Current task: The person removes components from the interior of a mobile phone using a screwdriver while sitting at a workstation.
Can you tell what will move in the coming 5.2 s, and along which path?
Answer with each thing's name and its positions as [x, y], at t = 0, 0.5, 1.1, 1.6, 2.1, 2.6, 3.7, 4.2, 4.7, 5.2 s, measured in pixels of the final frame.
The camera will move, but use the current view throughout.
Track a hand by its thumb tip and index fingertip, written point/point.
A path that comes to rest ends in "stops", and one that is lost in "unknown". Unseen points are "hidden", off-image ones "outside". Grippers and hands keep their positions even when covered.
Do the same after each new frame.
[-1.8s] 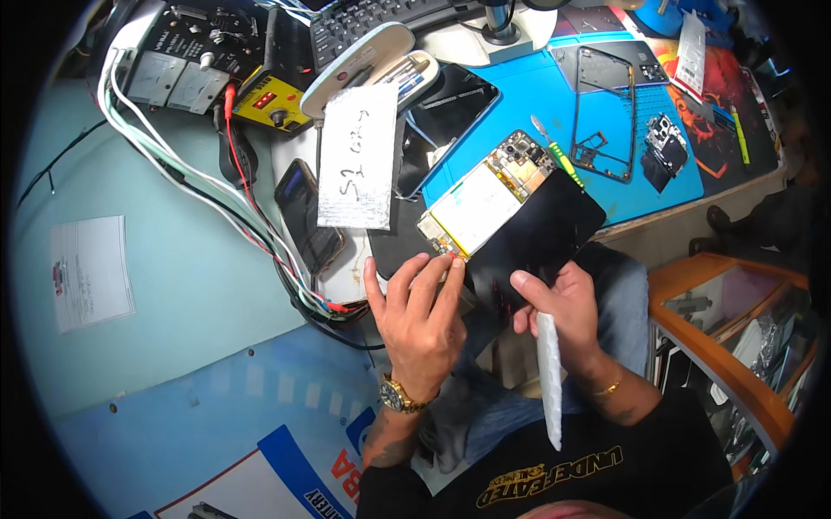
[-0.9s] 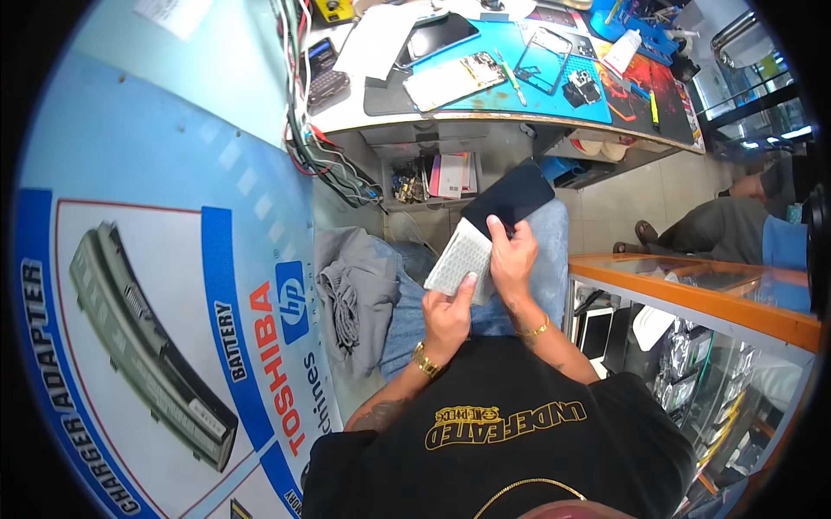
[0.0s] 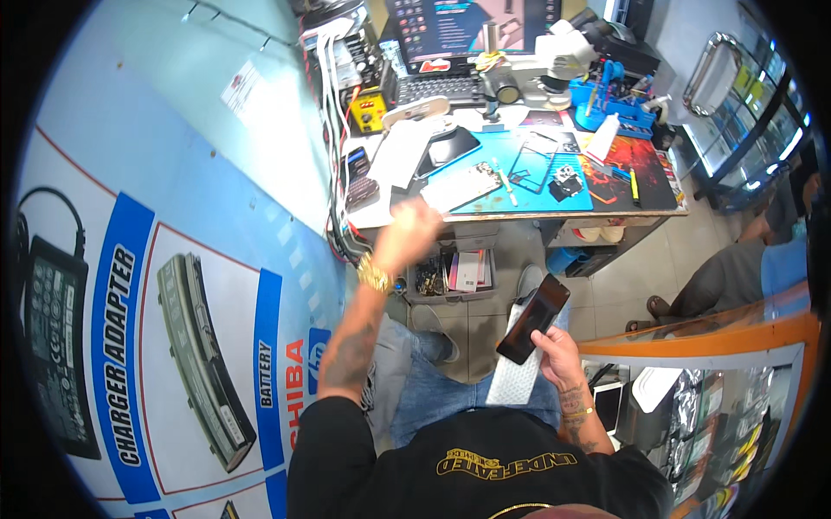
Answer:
black phone display panel: [532, 319] [534, 347] [562, 326] [563, 304] [538, 322] [514, 325] [460, 378] hidden hidden hidden
plain white bubble-wrap pouch: [515, 365] [526, 397] [562, 382] [546, 370] [537, 388] [513, 399] [494, 353] [514, 344] [479, 355] [451, 304]
bubble-wrap pouch with handwriting: [400, 152] [409, 151] [455, 342] [453, 362] [481, 371] [467, 382] [457, 391] [436, 366] [459, 350] [449, 321]
left hand: [433, 220]/[434, 213] [409, 144]/[391, 137] [450, 340]/[445, 334] [449, 362]/[445, 354] [474, 369]/[466, 364] [479, 365]/[483, 364] [443, 391]/[482, 378] [434, 361]/[442, 352] [477, 351]/[478, 339] [405, 394]/[352, 368]
right hand: [536, 332]/[529, 329] [538, 361]/[528, 357] [563, 346]/[557, 341] [560, 325]/[551, 324] [538, 339]/[536, 355] [506, 353]/[515, 365] [482, 351]/[484, 348] [525, 334]/[520, 309] [488, 348]/[488, 327] [455, 307]/[454, 298]

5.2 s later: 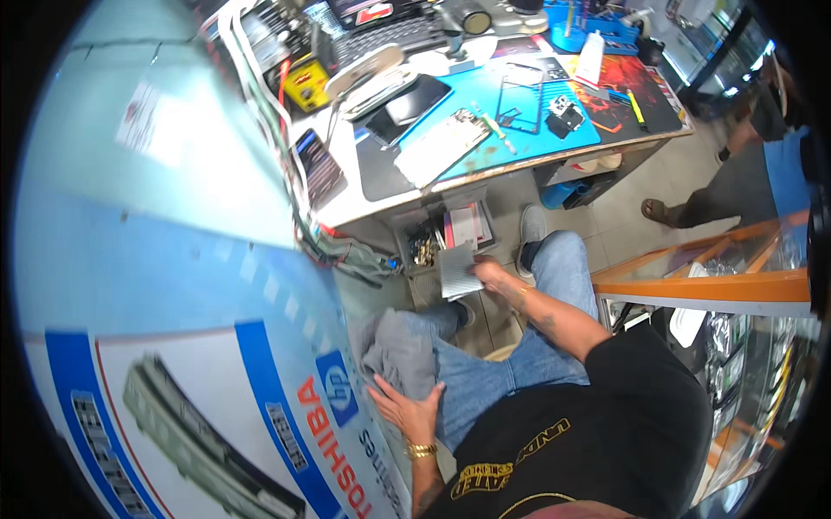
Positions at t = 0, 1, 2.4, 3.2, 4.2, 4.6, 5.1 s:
plain white bubble-wrap pouch: [458, 270] hidden [451, 233] [451, 233] [451, 233] [451, 233] hidden
bubble-wrap pouch with handwriting: [461, 288] hidden [426, 239] [426, 239] [426, 239] [426, 239] hidden
gray cloth: [401, 352] [401, 352] [401, 352] [401, 352] [401, 352] [399, 345] [468, 305]
left hand: [437, 385]/[374, 375] [428, 395]/[386, 393] [431, 362]/[391, 351] [426, 367]/[385, 361] [428, 366]/[385, 360] [419, 373]/[384, 364] [463, 357]/[446, 328]
right hand: [464, 272]/[460, 262] [449, 264]/[446, 258] [510, 203]/[498, 181] [454, 187]/[441, 179] [503, 148]/[500, 138] [511, 218]/[506, 203] [513, 313]/[504, 293]

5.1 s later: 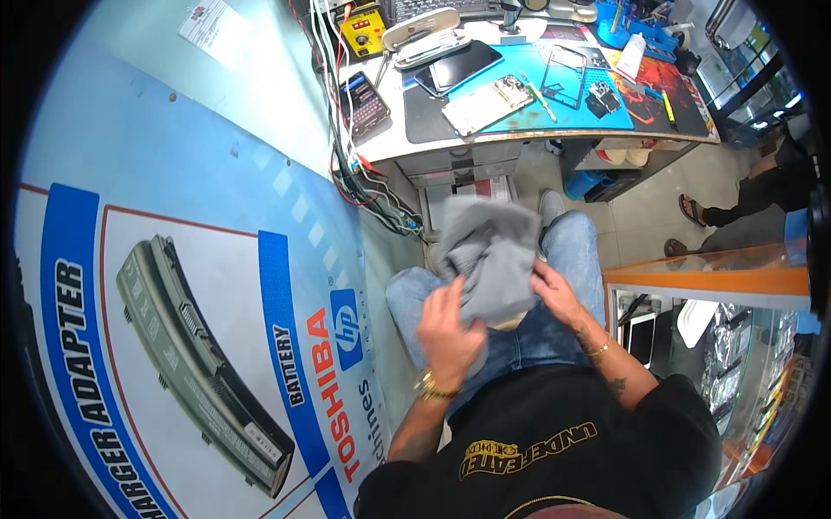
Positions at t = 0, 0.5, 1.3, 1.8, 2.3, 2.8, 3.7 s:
opened phone with exposed battery: [488, 105] [488, 105] [488, 105] [488, 105] [488, 105] [488, 104] [555, 276]
left hand: [475, 313]/[462, 280] [458, 215]/[451, 219] [468, 214]/[453, 219] [493, 144]/[484, 108] [480, 133]/[457, 99] [478, 112]/[451, 95] [553, 283]/[551, 263]
right hand: [526, 279]/[519, 260] [467, 225]/[449, 236] [481, 242]/[477, 242] [484, 219]/[483, 217] [479, 222]/[470, 214] [514, 164]/[503, 151] [539, 327]/[562, 268]

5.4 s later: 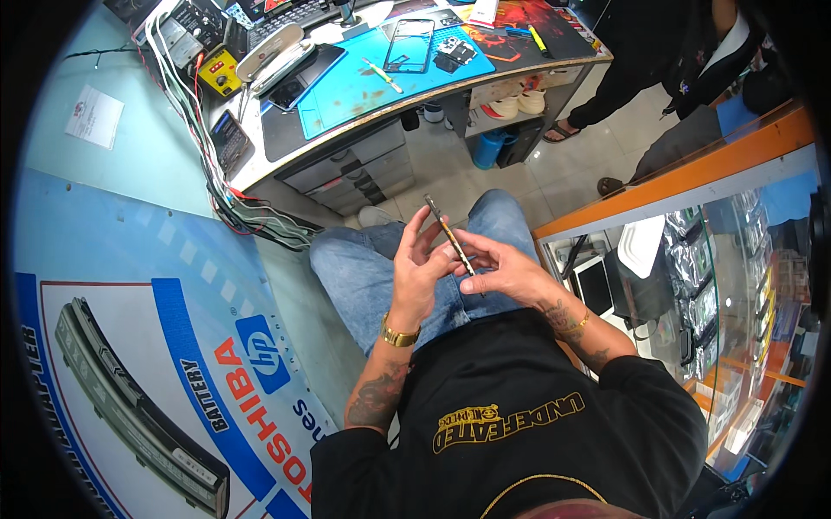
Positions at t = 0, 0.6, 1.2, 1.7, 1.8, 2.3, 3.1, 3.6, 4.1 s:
opened phone with exposed battery: [451, 237] [454, 233] [426, 248] [394, 255] [391, 257] [438, 290] [446, 290] [426, 265] [388, 241]
left hand: [448, 246]/[431, 209] [441, 230]/[425, 196] [397, 226]/[396, 192] [348, 242]/[354, 192] [357, 239]/[347, 199] [423, 278]/[404, 248] [415, 269]/[415, 249] [389, 267]/[397, 236] [362, 233]/[379, 205]
right hand: [462, 286]/[452, 234] [466, 283]/[465, 231] [472, 260]/[459, 228] [464, 300]/[448, 270] [453, 312]/[447, 258] [466, 336]/[441, 285] [473, 336]/[450, 285] [448, 319]/[450, 235] [433, 271]/[424, 221]

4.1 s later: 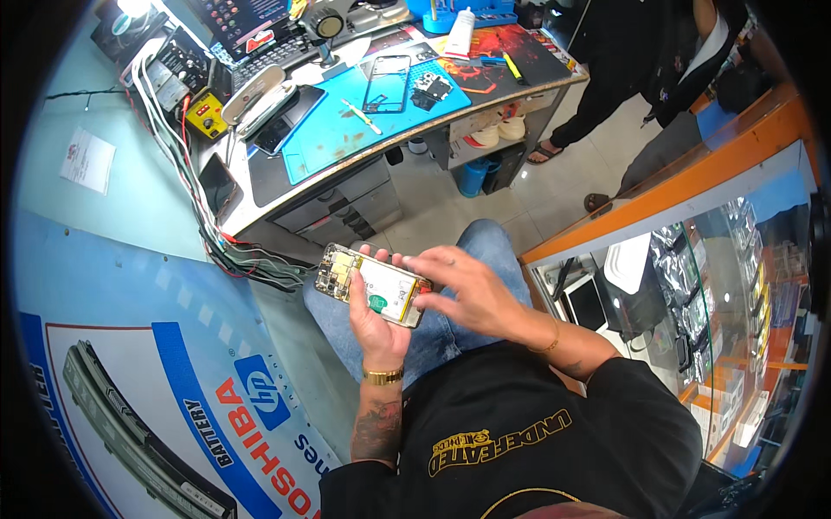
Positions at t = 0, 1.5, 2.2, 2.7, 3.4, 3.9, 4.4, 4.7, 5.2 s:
opened phone with exposed battery: [373, 285] [365, 291] [351, 310] [352, 321] [355, 346] [371, 343] [403, 344] [439, 357] [436, 374]
green and yellow pry tool: [361, 115] [361, 115] [354, 108] [354, 117] [473, 317] [475, 321] [463, 298] [459, 330] [500, 305]
left hand: [350, 275]/[365, 247] [388, 288]/[377, 253] [378, 303]/[347, 264] [373, 315]/[351, 279] [381, 343]/[362, 309] [393, 339]/[374, 309] [344, 427]/[362, 338] [430, 371]/[398, 321] [440, 377]/[425, 361]
right hand: [419, 309]/[408, 261] [427, 206]/[423, 209] [361, 107]/[367, 107] [369, 120]/[370, 115] [449, 340]/[452, 327] [464, 310]/[452, 322] [441, 312]/[442, 320] [455, 346]/[452, 336] [506, 275]/[477, 312]

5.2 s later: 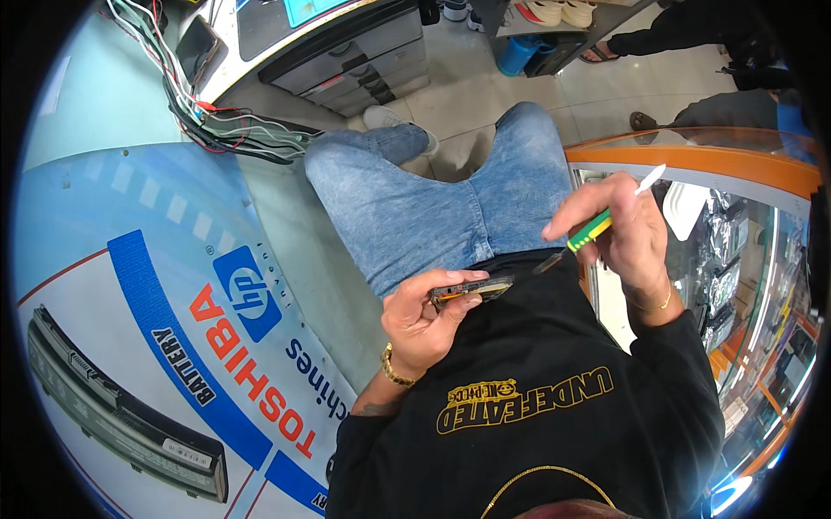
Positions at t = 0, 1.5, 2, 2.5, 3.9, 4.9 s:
opened phone with exposed battery: [469, 291] [474, 276] [475, 266] [457, 261] [482, 261] [463, 312]
green and yellow pry tool: [593, 227] [515, 222] [515, 202] [544, 160] [532, 203] [525, 263]
left hand: [473, 295]/[457, 273] [481, 283]/[456, 251] [478, 268]/[459, 236] [457, 230]/[444, 197] [463, 234]/[473, 202] [483, 276]/[489, 277]
right hand: [614, 188]/[549, 223] [510, 257]/[506, 255] [512, 235]/[505, 236] [549, 173]/[534, 119] [511, 226]/[507, 213] [517, 282]/[511, 269]

